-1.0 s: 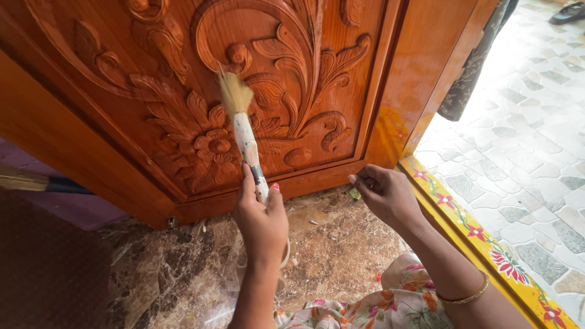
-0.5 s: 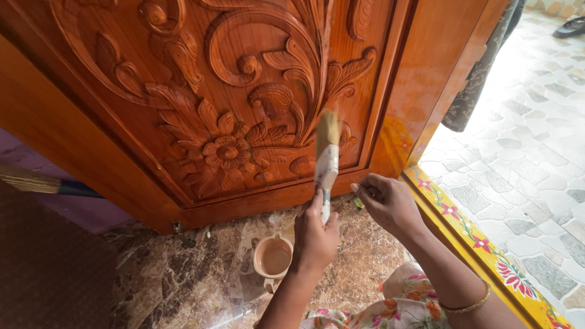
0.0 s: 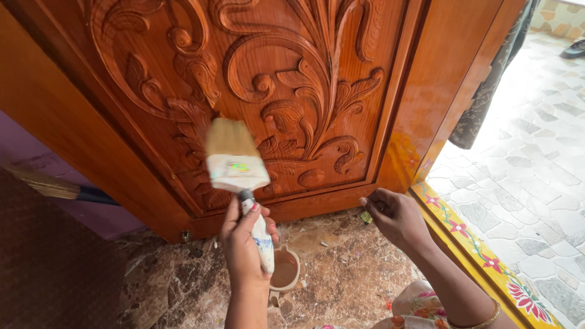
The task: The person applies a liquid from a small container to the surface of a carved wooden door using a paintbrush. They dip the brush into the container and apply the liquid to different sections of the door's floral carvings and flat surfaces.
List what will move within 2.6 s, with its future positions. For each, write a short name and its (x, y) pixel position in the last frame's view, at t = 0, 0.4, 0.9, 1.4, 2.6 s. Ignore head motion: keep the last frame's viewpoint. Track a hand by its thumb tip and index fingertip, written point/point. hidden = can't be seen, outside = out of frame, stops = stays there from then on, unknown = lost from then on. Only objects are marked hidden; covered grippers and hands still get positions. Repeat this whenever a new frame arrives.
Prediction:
white-handled paintbrush: (240, 183) (292, 152) (253, 163) (203, 119) (249, 160)
left hand: (256, 208)/(246, 186) (314, 176)/(300, 159) (278, 194)/(261, 168) (236, 166)/(199, 144) (269, 215)/(246, 182)
right hand: (363, 201)/(372, 210) (360, 203)/(369, 211) (363, 202)/(373, 210) (360, 202)/(373, 209) (343, 192)/(353, 168)

